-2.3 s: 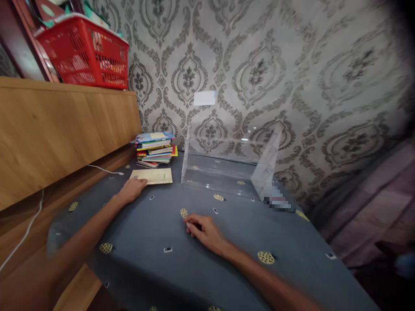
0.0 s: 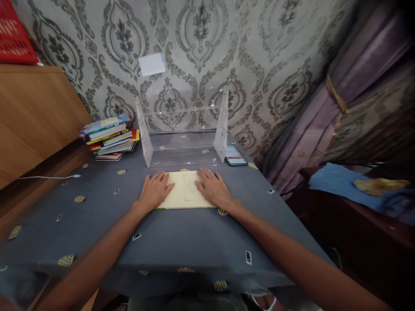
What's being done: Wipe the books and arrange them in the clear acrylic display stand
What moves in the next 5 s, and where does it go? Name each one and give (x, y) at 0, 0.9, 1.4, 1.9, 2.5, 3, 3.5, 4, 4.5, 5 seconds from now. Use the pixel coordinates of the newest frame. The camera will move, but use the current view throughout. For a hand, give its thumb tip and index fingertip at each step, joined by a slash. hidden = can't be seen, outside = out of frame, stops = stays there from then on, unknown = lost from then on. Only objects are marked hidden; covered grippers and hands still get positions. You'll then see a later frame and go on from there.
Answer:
cream and green illustrated book: (185, 189) (185, 189) (185, 189) (183, 189) (184, 179) (176, 170) (179, 180) (188, 192) (189, 194) (191, 197)
left hand: (171, 183)/(169, 176) (163, 213)/(175, 208) (164, 213)/(174, 208) (179, 210)/(179, 193) (172, 189)/(169, 195) (157, 171)/(156, 183) (162, 173)/(165, 182) (168, 188)/(161, 199) (168, 181)/(174, 173) (170, 180)/(174, 176)
right hand: (197, 181)/(196, 173) (191, 186)/(190, 184) (187, 210)/(189, 185) (196, 207)/(195, 189) (207, 182)/(206, 177) (204, 164)/(202, 163) (199, 173)/(201, 185) (200, 181)/(206, 189) (166, 184)/(166, 171) (197, 174)/(196, 166)

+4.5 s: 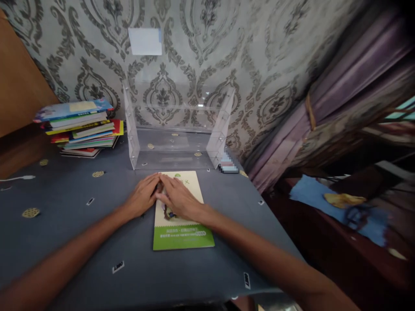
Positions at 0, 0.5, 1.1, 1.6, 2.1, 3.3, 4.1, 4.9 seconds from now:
cream and green illustrated book: (182, 206) (183, 207) (182, 204) (182, 204) (181, 205) (180, 209) (177, 209) (153, 208)
left hand: (158, 189)/(165, 179) (161, 187)/(165, 182) (202, 237)/(213, 224) (201, 249)/(213, 246) (174, 195)/(181, 186) (166, 188)/(168, 180) (161, 186)/(165, 179) (185, 205)/(181, 198)
right hand: (156, 194)/(156, 177) (190, 180)/(188, 170) (192, 177)/(186, 169) (193, 178)/(189, 169) (172, 204)/(167, 192) (186, 190)/(184, 178) (196, 181)/(192, 172) (197, 188)/(189, 183)

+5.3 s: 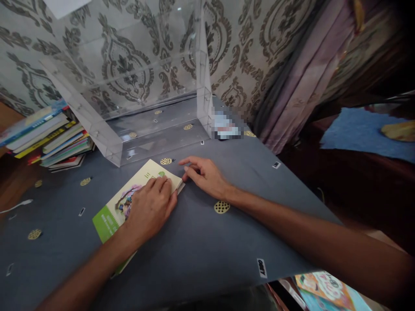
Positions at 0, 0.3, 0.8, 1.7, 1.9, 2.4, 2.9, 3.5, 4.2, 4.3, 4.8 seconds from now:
cream and green illustrated book: (137, 206) (137, 206) (138, 208) (146, 206) (146, 203) (143, 208) (141, 211) (146, 207) (155, 204) (154, 201) (151, 196)
left hand: (173, 189)/(171, 187) (169, 186)/(170, 185) (162, 191)/(165, 188) (159, 250)/(161, 215) (158, 258)/(164, 227) (151, 255)/(157, 236) (147, 253)/(157, 239) (133, 196)/(132, 179) (130, 184)/(135, 179) (129, 182)/(133, 176) (117, 167)/(124, 163)
right hand: (185, 168)/(175, 165) (187, 163)/(178, 158) (179, 180)/(174, 180) (175, 171)/(165, 163) (177, 178)/(166, 171) (170, 234)/(155, 237) (170, 250)/(147, 257) (169, 208)/(163, 201) (168, 194)/(170, 166) (167, 191)/(168, 168) (165, 187)/(160, 174)

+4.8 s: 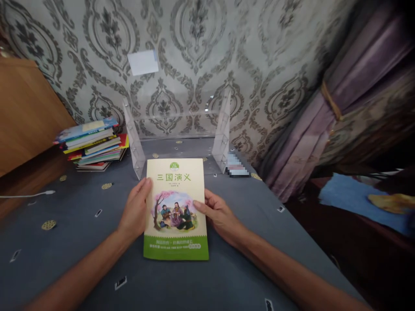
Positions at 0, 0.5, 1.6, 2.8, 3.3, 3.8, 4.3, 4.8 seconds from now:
cream and green illustrated book: (175, 208) (175, 192) (176, 196) (196, 144) (205, 41) (203, 63) (205, 74) (205, 75)
left hand: (154, 177)/(156, 176) (171, 190)/(171, 184) (170, 203)/(170, 191) (174, 153)/(173, 148) (185, 65)/(184, 40) unknown
right hand: (192, 202)/(184, 191) (195, 194)/(188, 181) (199, 206)/(193, 186) (219, 155)/(211, 149) (233, 56)/(227, 50) (226, 68)/(224, 74) (228, 80)/(225, 86) (225, 87)/(219, 84)

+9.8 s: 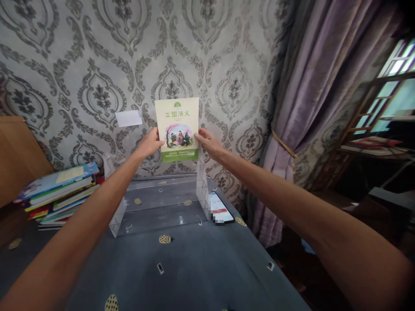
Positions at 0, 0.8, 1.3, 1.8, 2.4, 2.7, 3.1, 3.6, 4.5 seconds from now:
blue book with yellow panel: (60, 179) (60, 179) (60, 179) (60, 179) (63, 179) (62, 179) (58, 181) (57, 184) (46, 201)
left hand: (164, 143)/(165, 132) (161, 131)/(163, 136) (161, 133)/(161, 131) (114, 156)/(112, 148) (90, 181)/(80, 176) (97, 177)/(80, 173) (90, 176)/(79, 179) (68, 191)/(73, 183) (30, 226)/(57, 203)

